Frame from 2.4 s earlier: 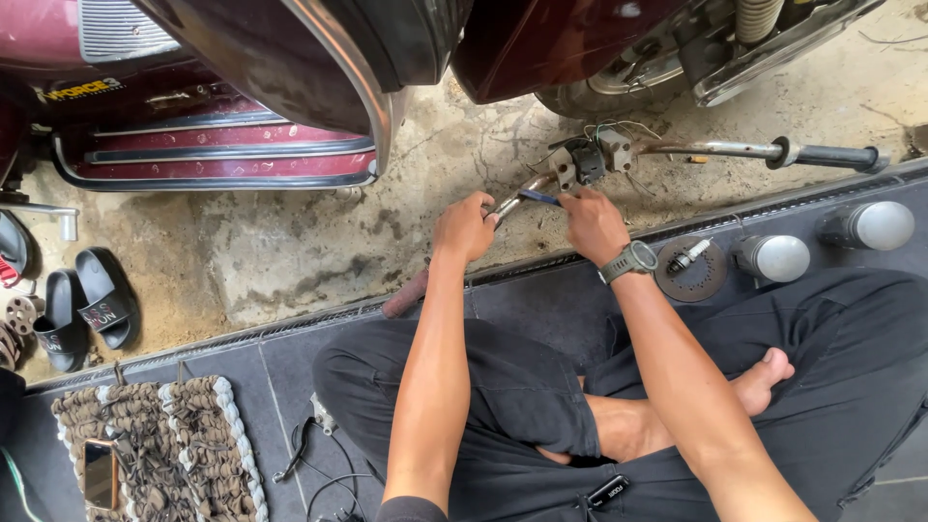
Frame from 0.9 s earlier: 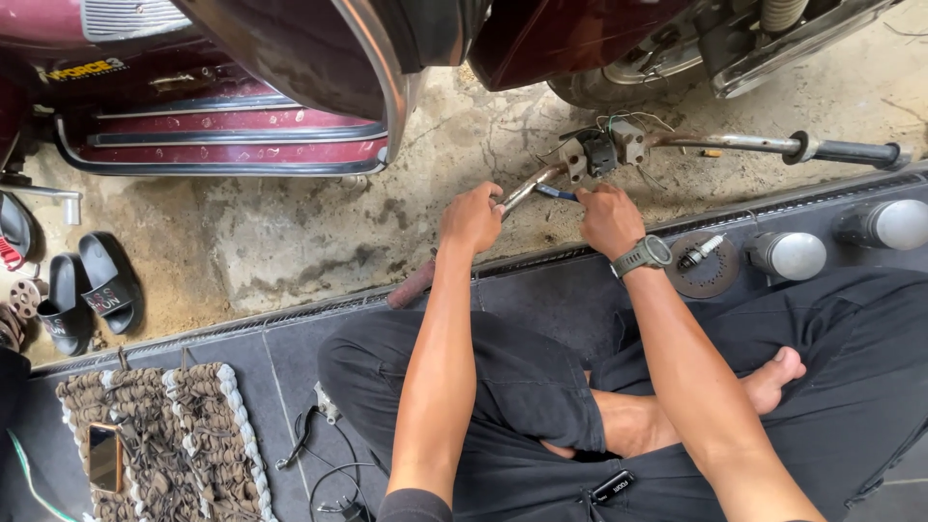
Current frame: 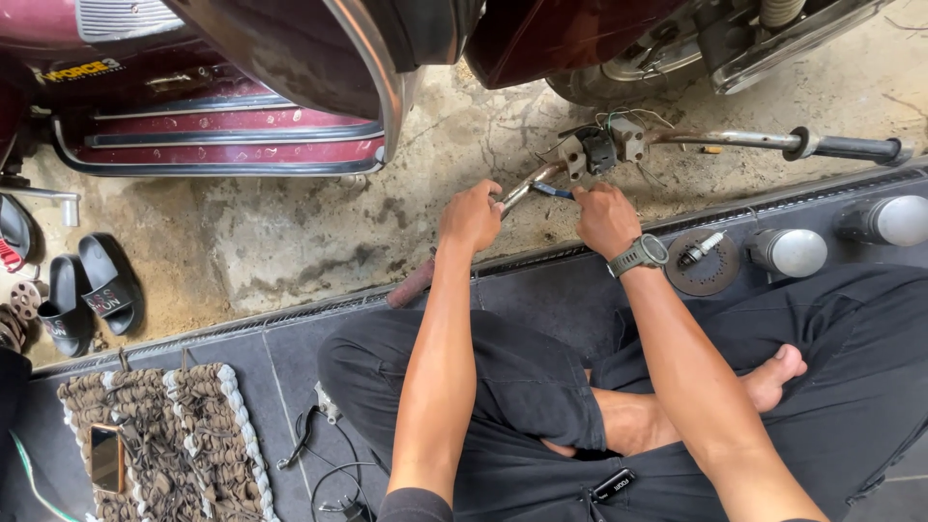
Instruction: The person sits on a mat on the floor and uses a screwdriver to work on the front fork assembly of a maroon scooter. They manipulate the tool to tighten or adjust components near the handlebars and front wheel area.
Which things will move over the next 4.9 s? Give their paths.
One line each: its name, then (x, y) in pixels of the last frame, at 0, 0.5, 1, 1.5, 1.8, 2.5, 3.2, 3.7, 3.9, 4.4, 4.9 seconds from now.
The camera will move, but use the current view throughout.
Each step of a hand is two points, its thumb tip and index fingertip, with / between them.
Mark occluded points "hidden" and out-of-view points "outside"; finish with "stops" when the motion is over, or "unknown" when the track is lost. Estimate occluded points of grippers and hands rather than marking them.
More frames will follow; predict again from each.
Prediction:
small blue-handled brush: (554, 190) (546, 189) (545, 189) (550, 190) (535, 189) (557, 192) (534, 190) (546, 187) (557, 190) stops
right hand: (589, 199)/(572, 188) (580, 199)/(564, 186) (578, 201)/(563, 187) (584, 201)/(568, 187) (571, 204)/(555, 189) (589, 205)/(577, 193) (566, 202)/(552, 188) (577, 201)/(564, 188) (587, 204)/(578, 194) stops

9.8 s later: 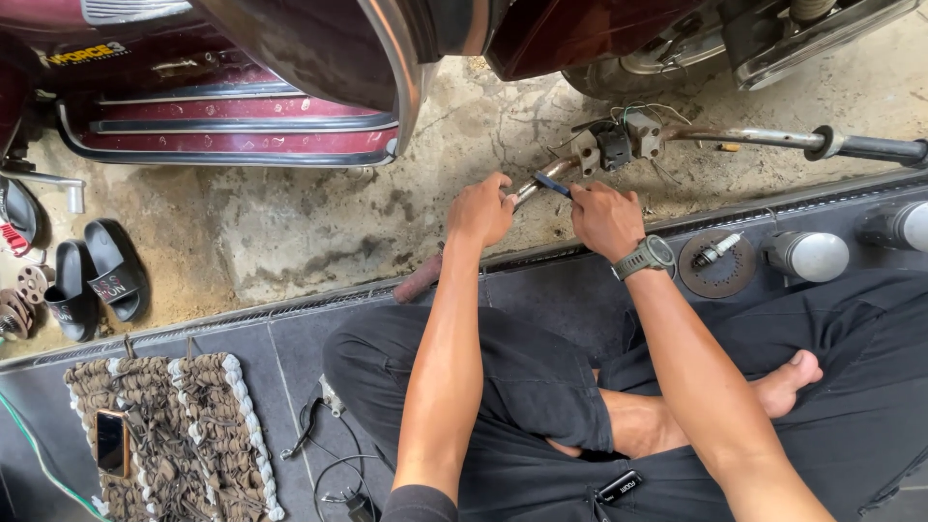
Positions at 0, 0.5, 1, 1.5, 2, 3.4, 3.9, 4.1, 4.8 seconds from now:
left hand: (510, 200)/(507, 184) (509, 201)/(507, 184) (509, 201)/(507, 184) (510, 200)/(507, 184) (509, 201)/(507, 185) (509, 199)/(505, 184) (502, 195)/(503, 182) (501, 190)/(501, 179) (495, 187)/(496, 176)
right hand: (575, 193)/(575, 196) (582, 197)/(582, 196) (584, 198)/(584, 198) (583, 194)/(586, 198) (584, 197)/(581, 185) (564, 202)/(559, 185) stops

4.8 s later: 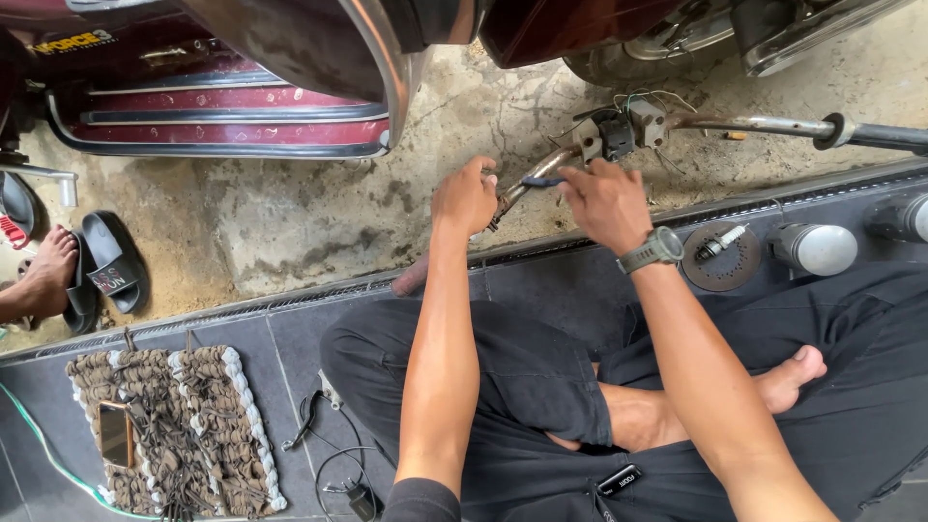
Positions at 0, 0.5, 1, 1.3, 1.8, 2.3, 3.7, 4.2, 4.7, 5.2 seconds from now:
small blue-handled brush: (547, 181) (555, 175) (551, 177) (525, 200) (530, 194) (536, 188) (544, 180) (567, 166) (572, 164) (584, 158)
right hand: (564, 184)/(563, 171) (571, 171)/(574, 168) (567, 176)/(578, 183) (536, 198)/(546, 202) (545, 193)/(555, 198) (552, 188)/(563, 188) (558, 181)/(571, 183) (576, 169)/(592, 172) (595, 168)/(600, 178) (597, 166)/(598, 174)

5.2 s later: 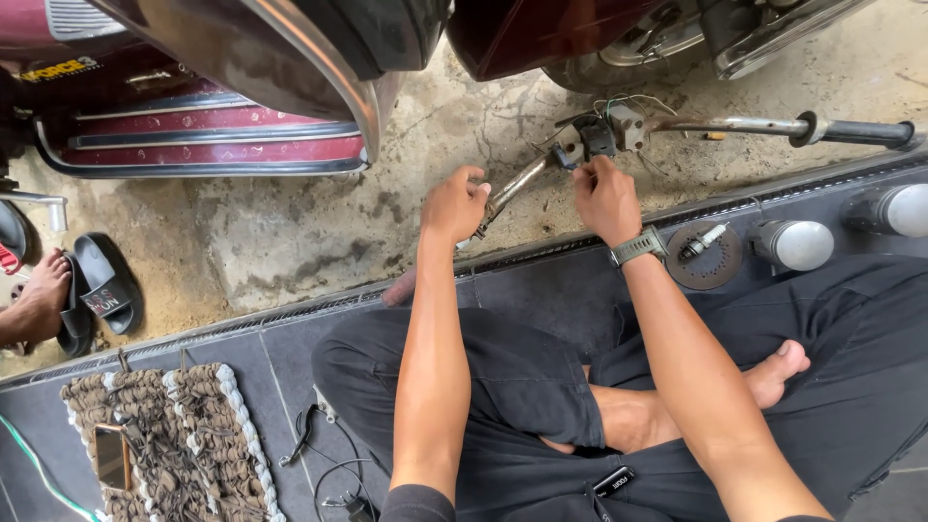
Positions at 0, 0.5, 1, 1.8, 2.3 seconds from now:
left hand: (486, 186)/(480, 175) (498, 200)/(489, 181) (498, 204)/(491, 183) stops
right hand: (583, 170)/(585, 177) (584, 199)/(581, 172) (582, 169)/(578, 166) (581, 184)/(577, 180) (578, 179)/(578, 175)

